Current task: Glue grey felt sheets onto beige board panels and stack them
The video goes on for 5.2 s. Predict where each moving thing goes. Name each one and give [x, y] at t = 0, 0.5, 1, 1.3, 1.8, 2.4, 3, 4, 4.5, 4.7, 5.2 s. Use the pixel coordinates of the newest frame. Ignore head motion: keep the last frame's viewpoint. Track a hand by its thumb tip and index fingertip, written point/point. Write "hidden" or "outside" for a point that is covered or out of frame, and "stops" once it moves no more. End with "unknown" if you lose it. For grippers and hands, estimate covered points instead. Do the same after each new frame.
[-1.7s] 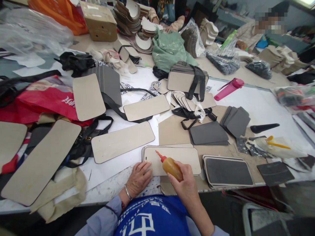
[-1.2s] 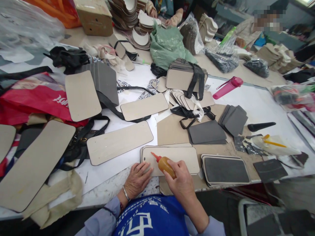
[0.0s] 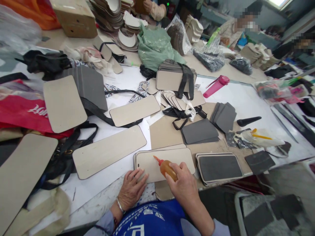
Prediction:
amber glue bottle with red nozzle: [168, 170] [191, 167] [197, 166] [183, 169] [166, 177] [157, 185] [183, 178] [187, 178] [160, 189] [168, 193] [172, 195]
left hand: [144, 183]/[149, 176] [145, 183]/[150, 176] [145, 183]/[150, 177] [145, 183]/[150, 177] [145, 183]/[149, 177] [140, 187]/[144, 184] [143, 187]/[146, 183] [142, 188]/[146, 184] [141, 187]/[146, 184] stops
right hand: [170, 174]/[169, 166] [192, 172]/[192, 165] [199, 171]/[199, 165] [185, 174]/[185, 166] [167, 180]/[168, 171] [159, 191]/[158, 179] [186, 184]/[185, 174] [189, 182]/[190, 175] [163, 193]/[163, 183] [170, 198]/[170, 186] [174, 201]/[173, 189]

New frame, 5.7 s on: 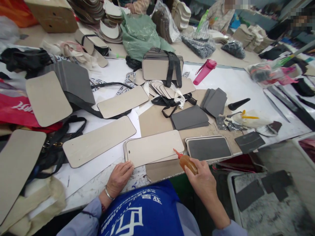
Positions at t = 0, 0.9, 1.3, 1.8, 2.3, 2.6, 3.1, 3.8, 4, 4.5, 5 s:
amber glue bottle with red nozzle: [188, 164] [179, 166] [188, 160] [154, 170] [192, 162] [176, 142] [165, 127] [156, 114] stops
grey felt sheet: [190, 117] [190, 117] [190, 117] [190, 117] [190, 117] [190, 117] [190, 117] [190, 117] [190, 117] [191, 117] [196, 116]
left hand: [130, 170]/[135, 169] [130, 171]/[134, 169] [130, 171]/[134, 169] [126, 173]/[132, 169] [126, 172]/[131, 169] [126, 171]/[130, 167] [131, 168]/[131, 162] [126, 162]/[126, 156] [126, 163]/[126, 156] unknown
right hand: [188, 167]/[189, 161] [179, 169]/[180, 162] [189, 163]/[191, 158] [154, 174]/[156, 165] [197, 163]/[190, 156] [181, 147]/[180, 140] unknown

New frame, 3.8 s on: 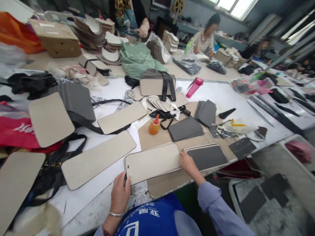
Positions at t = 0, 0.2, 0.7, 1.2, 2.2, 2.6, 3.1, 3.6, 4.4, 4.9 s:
grey felt sheet: [186, 128] [186, 128] [187, 128] [191, 127] [182, 183] [157, 172] [154, 163] stops
right hand: [181, 157]/[178, 157] [184, 157]/[181, 156] [175, 139]/[179, 134] [198, 132]/[195, 134] [207, 167]/[196, 167] [181, 162]/[181, 166] [178, 157]/[181, 162] stops

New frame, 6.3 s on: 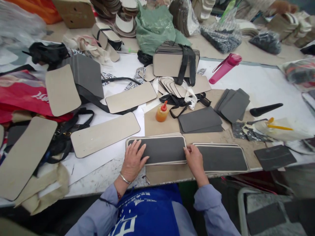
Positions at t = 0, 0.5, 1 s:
left hand: [146, 156]/[144, 146] [153, 160]/[152, 145] [154, 156]/[152, 142]
right hand: [186, 149]/[186, 149] [186, 148]/[187, 146] [164, 149]/[164, 137]

